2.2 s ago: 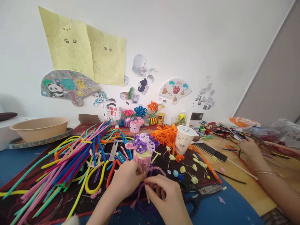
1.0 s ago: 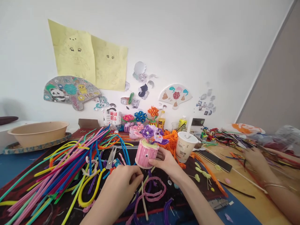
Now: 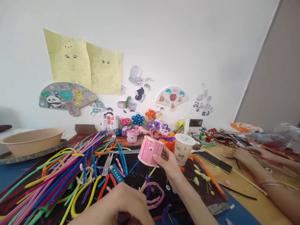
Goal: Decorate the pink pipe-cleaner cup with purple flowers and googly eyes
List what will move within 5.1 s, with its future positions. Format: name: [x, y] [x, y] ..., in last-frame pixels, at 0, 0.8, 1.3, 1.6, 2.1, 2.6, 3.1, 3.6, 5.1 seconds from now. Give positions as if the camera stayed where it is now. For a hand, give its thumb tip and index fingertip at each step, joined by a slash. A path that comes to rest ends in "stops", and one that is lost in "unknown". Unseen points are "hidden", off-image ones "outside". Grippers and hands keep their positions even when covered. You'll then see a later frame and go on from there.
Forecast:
pink pipe-cleaner cup with purple flowers: [151, 150] [146, 159] [146, 158] [145, 159] [145, 160] [146, 159] [146, 160] [146, 160] [148, 158]
left hand: [158, 209]/outside [139, 169]/[136, 168] [138, 168]/[138, 169] [137, 169]/[138, 170] [138, 170]/[138, 169] [137, 169]/[137, 171] [139, 170]/[138, 166] [139, 170]/[138, 173] [137, 168]/[138, 167]
right hand: [153, 155]/[153, 146] [144, 166]/[148, 153] [145, 166]/[150, 152] [144, 168]/[148, 154] [144, 168]/[149, 153] [144, 168]/[150, 152] [144, 168]/[150, 151] [144, 168]/[150, 152] [147, 164]/[152, 152]

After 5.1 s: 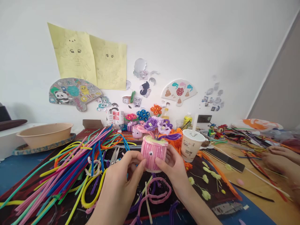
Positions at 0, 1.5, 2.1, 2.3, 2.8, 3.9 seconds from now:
left hand: [143, 162]/[144, 162] [143, 163]/[140, 166] [142, 163]/[138, 163] [142, 162]/[138, 162] [142, 163]/[137, 163] [139, 161]/[141, 152]
right hand: [154, 159]/[158, 147] [151, 163]/[157, 147] [148, 163]/[159, 144] [149, 164]/[159, 145] [149, 164]/[157, 149] [152, 163]/[159, 148]

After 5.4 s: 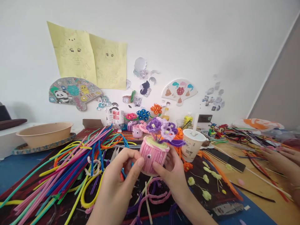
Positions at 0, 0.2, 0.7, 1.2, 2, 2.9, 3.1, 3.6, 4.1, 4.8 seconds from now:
left hand: [142, 157]/[141, 165] [135, 155]/[136, 159] [133, 152]/[127, 161] [143, 161]/[139, 159] [132, 156]/[124, 152] [140, 159]/[139, 153] [140, 158]/[133, 152] [140, 159]/[133, 152] [144, 164]/[145, 161] [139, 159]/[137, 163]

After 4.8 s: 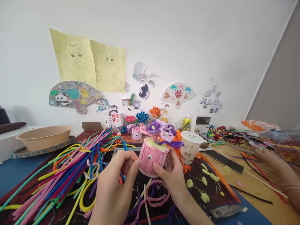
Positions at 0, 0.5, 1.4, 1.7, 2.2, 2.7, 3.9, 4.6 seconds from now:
pink pipe-cleaner cup with purple flowers: [153, 157] [153, 158] [152, 158] [153, 155] [144, 159] [145, 166] stops
left hand: [137, 161]/[136, 165] [141, 165]/[142, 161] [143, 161]/[140, 168] [130, 154]/[128, 156] [129, 151]/[124, 160] [135, 155]/[135, 165] [152, 162]/[156, 175] [143, 160]/[149, 162]
right hand: [152, 164]/[159, 150] [151, 164]/[159, 149] [151, 164]/[158, 150] [154, 160]/[158, 149] [145, 164]/[148, 152] [156, 164]/[158, 152] [158, 166]/[153, 173] [155, 165]/[158, 177]

